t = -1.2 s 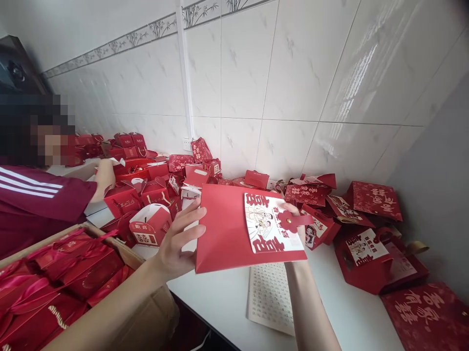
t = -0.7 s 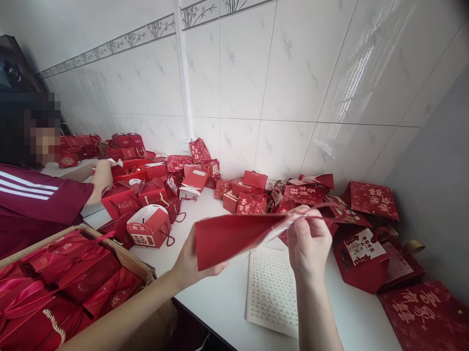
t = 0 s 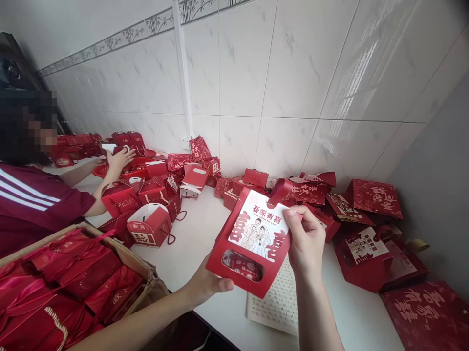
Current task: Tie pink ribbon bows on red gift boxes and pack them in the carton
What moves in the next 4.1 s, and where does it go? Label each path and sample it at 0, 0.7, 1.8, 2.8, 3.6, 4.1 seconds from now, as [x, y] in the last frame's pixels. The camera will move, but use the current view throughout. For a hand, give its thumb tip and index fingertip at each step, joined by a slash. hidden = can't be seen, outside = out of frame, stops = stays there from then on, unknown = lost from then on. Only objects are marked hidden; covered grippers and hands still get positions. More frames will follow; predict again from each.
red window gift box with wedding couple picture: [251, 242] [228, 245] [230, 220] [228, 228] [229, 249] [241, 246]
left hand: [237, 281]/[247, 241] [191, 289]/[182, 218] [174, 223]/[183, 202] [197, 236]/[224, 249] [203, 242]/[232, 269] [211, 283]/[214, 236]
right hand: [286, 210]/[286, 218] [241, 227]/[238, 218] [278, 221]/[270, 228] [270, 224]/[259, 243] [242, 224]/[259, 240] [257, 237]/[268, 234]

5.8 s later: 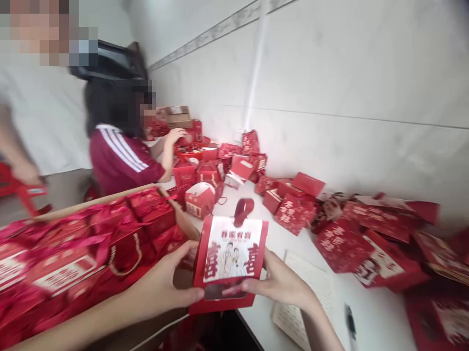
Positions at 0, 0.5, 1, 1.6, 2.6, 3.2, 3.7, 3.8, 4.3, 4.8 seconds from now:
red window gift box with wedding couple picture: [230, 261] [261, 219] [283, 178] [346, 186] stops
small red gift box with pink ribbon bow: [273, 201] [273, 201] [273, 201] [273, 201] [269, 205] [252, 222] [253, 239] [255, 240] [261, 247] [258, 244]
left hand: [206, 283]/[208, 241] [230, 293]/[240, 284] [225, 283]/[230, 276] [223, 287]/[231, 277] [225, 291]/[233, 277] [228, 287]/[234, 276] [252, 245]/[243, 229] [253, 240]/[241, 224] [253, 226]/[254, 222] [255, 232]/[258, 239]
right hand: [246, 281]/[239, 245] [263, 233]/[270, 220] [277, 192]/[293, 186] [300, 187]/[304, 190] [274, 209]/[268, 207] [252, 223]/[265, 204] [267, 259]/[284, 244] [279, 262]/[284, 249] [268, 235]/[269, 235] [254, 249]/[245, 245]

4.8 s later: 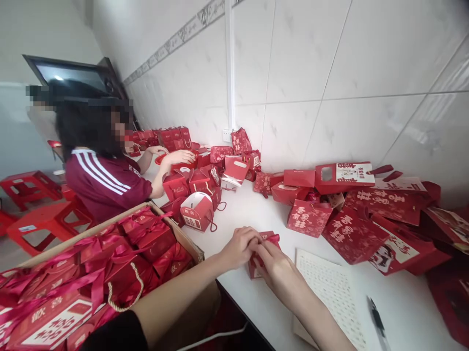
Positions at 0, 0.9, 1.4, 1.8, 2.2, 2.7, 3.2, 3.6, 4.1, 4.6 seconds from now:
left hand: [258, 240]/[264, 246] [261, 244]/[262, 245] [261, 244]/[263, 245] [262, 243]/[264, 245] [263, 244]/[262, 245] [263, 244]/[263, 246] [266, 246]/[265, 237] [259, 235]/[255, 242] stops
right hand: [261, 259]/[250, 256] [253, 273]/[248, 283] [249, 280]/[246, 291] [270, 266]/[278, 276] [280, 271]/[288, 285] [298, 280]/[307, 290] [277, 247]/[275, 241] [277, 243]/[281, 249] [279, 250]/[284, 256] [282, 249]/[288, 256]

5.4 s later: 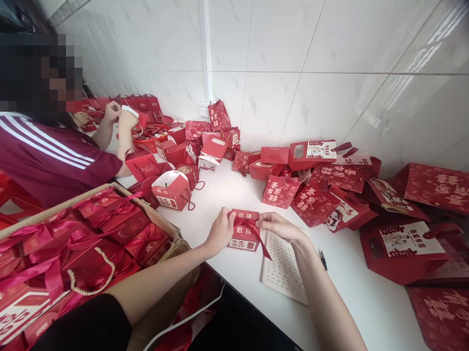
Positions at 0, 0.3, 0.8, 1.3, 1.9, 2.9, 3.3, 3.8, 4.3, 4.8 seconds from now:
left hand: [233, 212]/[231, 219] [236, 210]/[231, 220] [243, 221]/[240, 218] [239, 231]/[245, 208] [241, 217]/[236, 218] [221, 232]/[220, 237] [243, 218]/[247, 216] [243, 222]/[242, 221] [241, 217]/[243, 218] [228, 216]/[241, 214]
right hand: [254, 225]/[257, 228] [256, 224]/[260, 226] [258, 218]/[261, 224] [261, 221]/[271, 228] [262, 238]/[274, 250] [263, 236]/[277, 240] [257, 232]/[271, 239] [268, 238]/[279, 249] [250, 248]/[248, 255] [242, 246]/[245, 257]

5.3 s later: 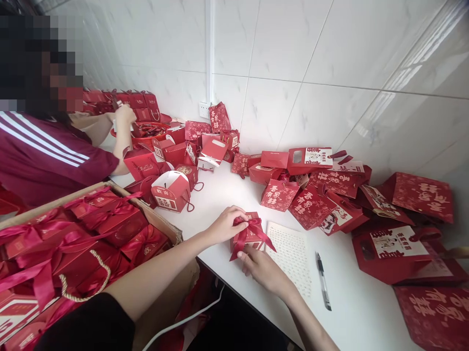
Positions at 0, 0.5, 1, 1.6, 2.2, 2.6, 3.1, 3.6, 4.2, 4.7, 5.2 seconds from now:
small red gift box with pink ribbon bow: [248, 233] [247, 234] [248, 234] [248, 233] [247, 232] [246, 233] [247, 232] [247, 233] [248, 231] [259, 217] [257, 222]
left hand: [246, 223]/[248, 223] [246, 224]/[247, 226] [246, 225]/[247, 227] [245, 224]/[246, 226] [245, 225]/[246, 226] [236, 214]/[231, 214] [237, 213]/[233, 223] [235, 215]/[232, 224] [242, 214]/[236, 220] [253, 235]/[253, 238] [234, 207]/[232, 206]
right hand: [237, 251]/[242, 265] [237, 251]/[240, 269] [235, 253]/[236, 271] [239, 270]/[236, 285] [271, 236]/[273, 248] [257, 214]/[260, 221] [260, 218]/[263, 229] [262, 219]/[264, 230] [252, 242]/[260, 209] [250, 235]/[283, 207] [255, 238]/[287, 206]

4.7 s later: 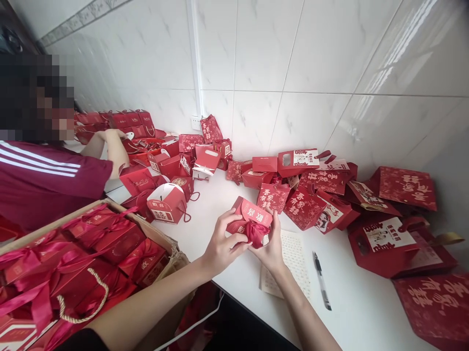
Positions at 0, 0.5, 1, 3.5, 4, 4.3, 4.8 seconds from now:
small red gift box with pink ribbon bow: [251, 221] [250, 227] [237, 212] [274, 223] [236, 222] [228, 242] [208, 247]
left hand: [246, 240]/[246, 243] [226, 213]/[226, 213] [227, 210]/[230, 204] [241, 197]/[276, 230] [203, 206]/[238, 227] [179, 222]/[231, 248] [192, 297]/[162, 214]
right hand: [244, 240]/[274, 209] [249, 243]/[277, 208] [273, 224]/[267, 208] unknown

